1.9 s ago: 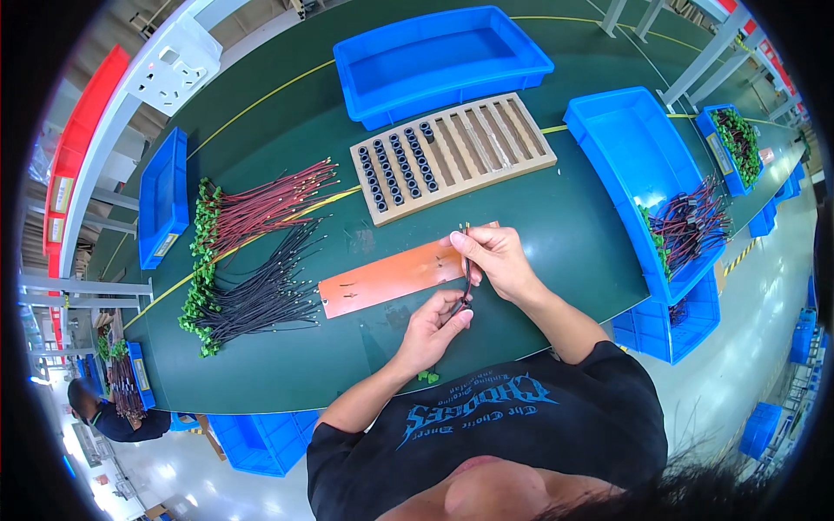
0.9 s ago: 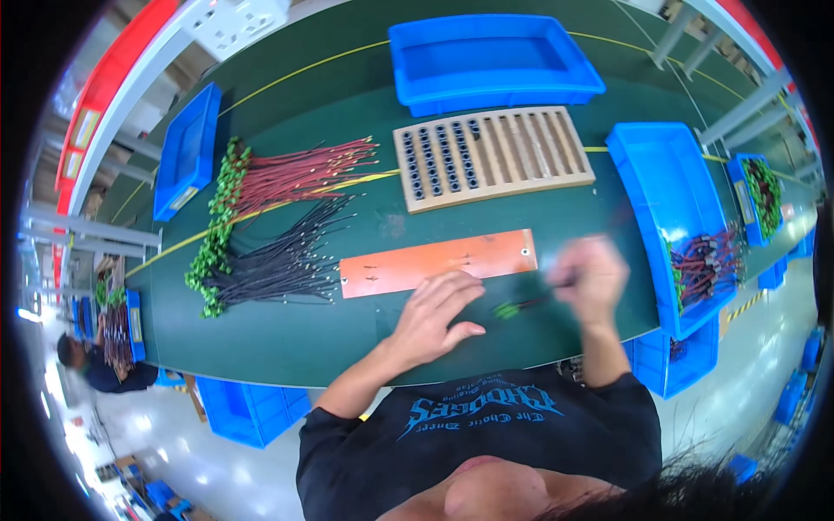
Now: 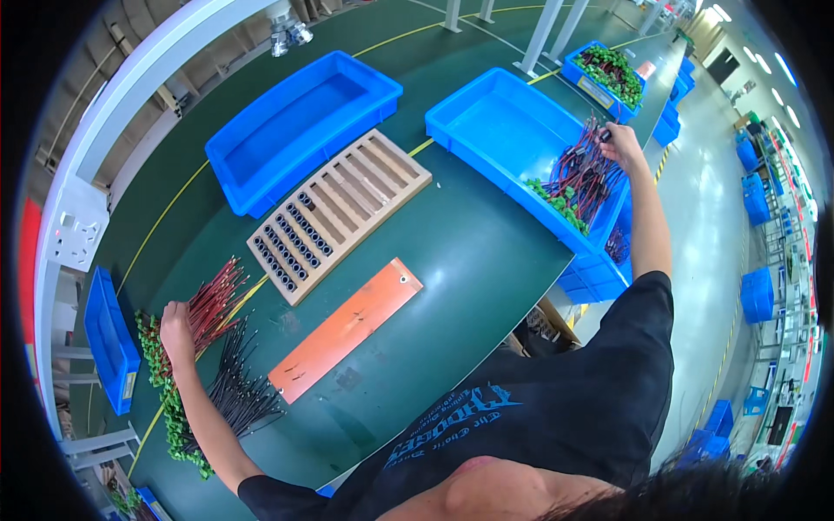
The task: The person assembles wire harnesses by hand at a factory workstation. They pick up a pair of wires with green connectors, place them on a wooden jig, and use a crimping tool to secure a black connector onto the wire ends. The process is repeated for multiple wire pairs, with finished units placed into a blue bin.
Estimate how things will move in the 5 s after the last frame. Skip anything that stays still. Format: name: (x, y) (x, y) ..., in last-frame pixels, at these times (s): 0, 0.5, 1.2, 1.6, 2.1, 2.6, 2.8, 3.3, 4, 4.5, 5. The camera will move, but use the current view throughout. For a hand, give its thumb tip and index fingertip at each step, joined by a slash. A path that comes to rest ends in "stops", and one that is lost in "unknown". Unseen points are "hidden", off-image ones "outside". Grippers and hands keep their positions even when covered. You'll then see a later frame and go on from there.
red and black wire pair with green connectors: hidden (153, 352) (190, 339) (152, 420) (318, 338) (332, 371) (340, 360) (343, 357) stops
black ferrite ring: (310, 204) (310, 204) (310, 204) (320, 194) (344, 321) (365, 331) (362, 306) (363, 312) (370, 288) (362, 314) (361, 328)
left hand: (186, 303)/(188, 300) (136, 357)/(131, 343) (190, 388)/(187, 382) (133, 433)/(127, 426) (316, 348)/(312, 343) (360, 356)/(360, 349) (352, 355)/(350, 352) (353, 351)/(353, 346) (353, 349)/(353, 348) (357, 349)/(360, 347) (360, 343)/(363, 340)
right hand: (614, 125)/(608, 133) (535, 154)/(534, 145) (324, 196)/(329, 186) (322, 190)/(327, 180) (357, 305)/(341, 302) (370, 319)/(359, 316) (369, 302)/(351, 275) (368, 318)/(345, 284) (376, 280)/(361, 271) (370, 319)/(349, 276) (369, 324)/(347, 292)

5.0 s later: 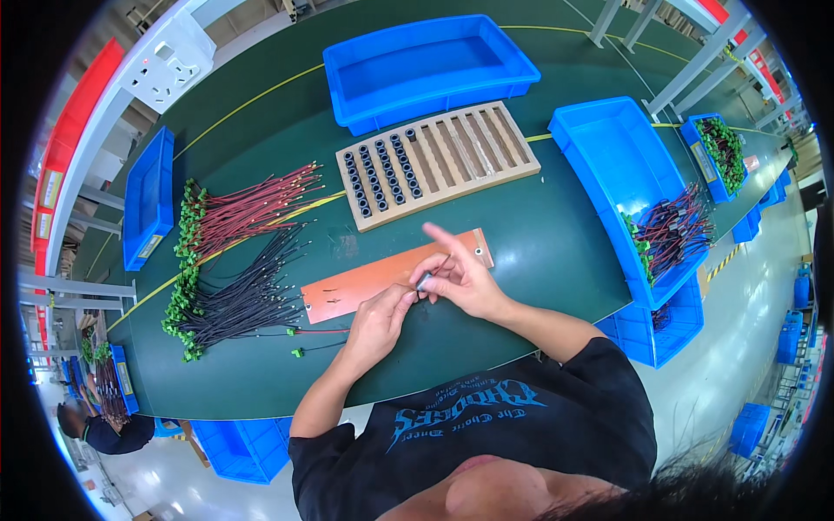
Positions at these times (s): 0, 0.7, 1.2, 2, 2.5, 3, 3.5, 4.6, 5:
red and black wire pair with green connectors: (395, 306) (429, 281) (401, 281) (402, 274) (403, 270) (397, 272) (397, 276) (361, 275) (358, 294)
black ferrite ring: (425, 280) (407, 291) (371, 292) (364, 285) (369, 283) (367, 289) (365, 289) (370, 285) (373, 290)
left hand: (411, 294)/(413, 294) (380, 320)/(376, 316) (328, 301)/(330, 289) (320, 297)/(320, 283) (327, 298)/(323, 283) (329, 312)/(328, 301) (332, 309)/(328, 297) (307, 274)/(307, 263) (333, 254)/(332, 250)
right hand: (429, 279)/(418, 241) (415, 286)/(395, 286) (377, 285)/(359, 279) (370, 280)/(356, 277) (373, 277)/(361, 279) (372, 281)/(360, 283) (370, 283)/(359, 283) (362, 288)/(361, 289) (370, 302)/(361, 288)

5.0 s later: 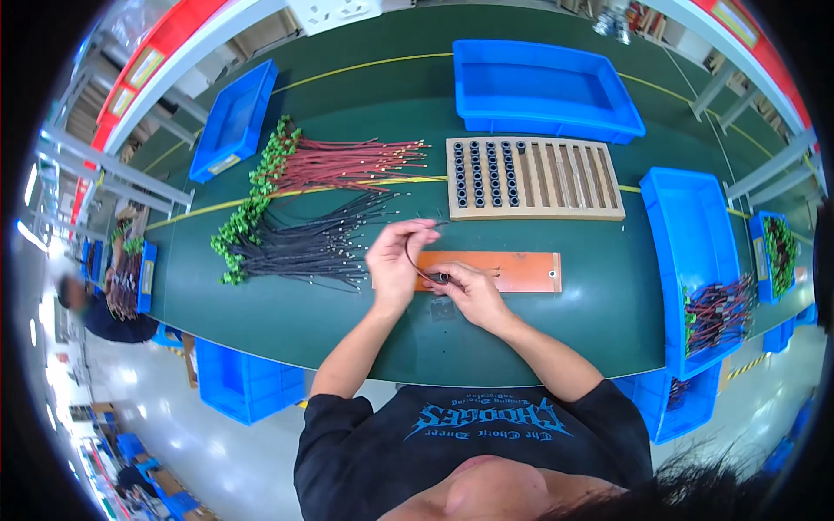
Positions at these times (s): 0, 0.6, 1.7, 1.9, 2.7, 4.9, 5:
red and black wire pair with green connectors: (427, 276) (473, 248) (475, 251) (476, 252) (473, 253) (463, 269) (461, 271)
black ferrite ring: (442, 277) (481, 259) (481, 263) (481, 262) (481, 262) (473, 269) (471, 271)
left hand: (418, 231)/(419, 227) (444, 240)/(441, 237) (442, 242)/(443, 237) (442, 246)/(445, 241) (442, 243)/(443, 237) (466, 278)/(459, 275) (465, 279)/(460, 273)
right hand: (435, 288)/(431, 272) (485, 260)/(489, 253) (483, 264)/(490, 261) (483, 263)/(490, 261) (483, 261)/(489, 260) (487, 268)/(490, 263) (499, 263)/(501, 260)

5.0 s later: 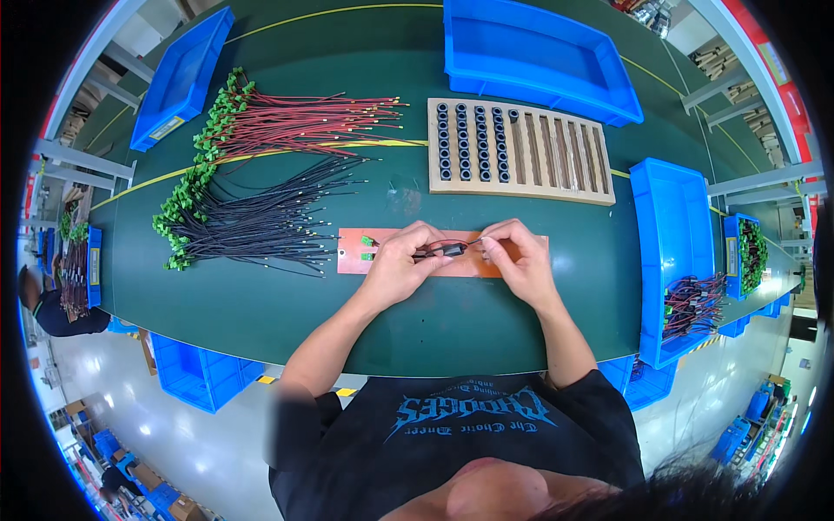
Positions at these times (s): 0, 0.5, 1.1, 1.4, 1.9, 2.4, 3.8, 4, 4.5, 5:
red and black wire pair with green connectors: (440, 250) (439, 256) (466, 243) (466, 244) (464, 248) stops
black ferrite ring: (452, 250) (448, 256) (479, 244) (480, 247) (477, 249) (476, 250) (450, 252) stops
left hand: (444, 258)/(440, 252) (447, 261)/(443, 249) (471, 250)/(472, 246) (473, 250)/(474, 245) (476, 251)/(477, 248) (478, 250)/(477, 249) (447, 258)/(452, 242) (452, 259)/(455, 241) (456, 261)/(460, 244) (455, 261)/(457, 247)
right hand: (485, 243)/(487, 240) (472, 249)/(473, 243) (494, 247)/(494, 242) (490, 246)/(488, 243) (487, 246)/(487, 248) (485, 246)/(487, 250) (515, 250)/(526, 260) (517, 251)/(529, 261) (518, 250)/(524, 257) (515, 251)/(519, 259)

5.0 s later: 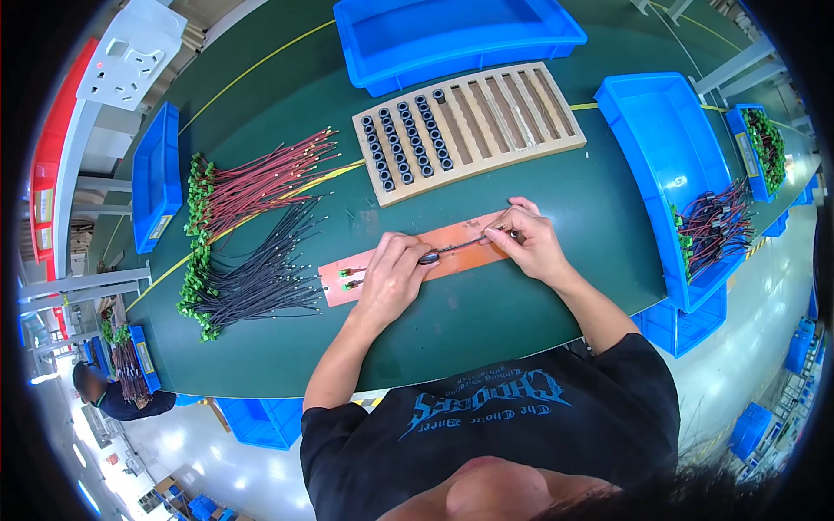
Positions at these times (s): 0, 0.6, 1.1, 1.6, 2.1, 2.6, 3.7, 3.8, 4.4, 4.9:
red and black wire pair with green connectors: (435, 254) (434, 253) (437, 254) (434, 255) (432, 255) (436, 255) (373, 272) (371, 274) (425, 247) (422, 246)
black ferrite ring: (429, 258) (437, 253) (437, 254) (437, 253) (437, 254) (441, 252) hidden hidden (432, 241) (428, 242)
left hand: (432, 262)/(427, 250) (438, 260)/(434, 246) (441, 261)/(435, 247) (442, 260)/(436, 247) (442, 260)/(436, 246) (444, 261)/(440, 245) (406, 243)/(414, 224) (409, 247)/(416, 229) (435, 252)/(433, 232) (434, 253)/(429, 234)
right hand: (489, 233)/(498, 238) (492, 231)/(502, 237) (492, 237)/(497, 234) (484, 255)/(486, 236) (460, 249)/(471, 253) (464, 253)/(476, 253) (437, 270)/(449, 255) (439, 269)/(453, 254) (494, 211)/(485, 186) (470, 208)/(455, 207)

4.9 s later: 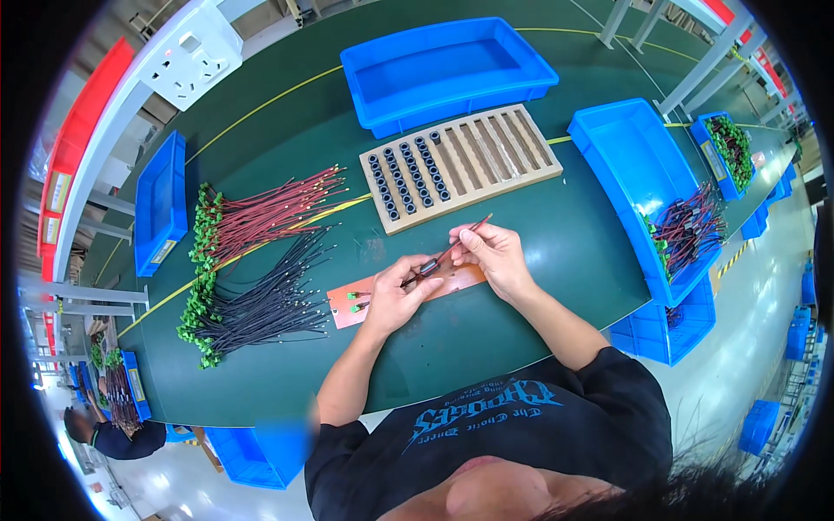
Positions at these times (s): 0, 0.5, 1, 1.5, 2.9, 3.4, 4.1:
red and black wire pair with green connectors: (424, 270) (427, 271) (433, 269) (431, 271) (426, 271) (421, 242) (456, 229)
black ferrite ring: (429, 266) (431, 269) (434, 268) (433, 270) (429, 269) (428, 233) (456, 208)
left hand: (434, 277)/(429, 260) (428, 275)/(432, 263) (430, 269)/(440, 259) (431, 277)/(439, 262) (438, 277)/(437, 261) (390, 285)/(391, 260) (466, 343)/(468, 314)
right hand: (465, 232)/(452, 233) (473, 228)/(455, 232) (470, 229)/(455, 237) (471, 230)/(459, 242) (474, 222)/(463, 240) (484, 169)/(459, 186) (454, 129)/(437, 144)

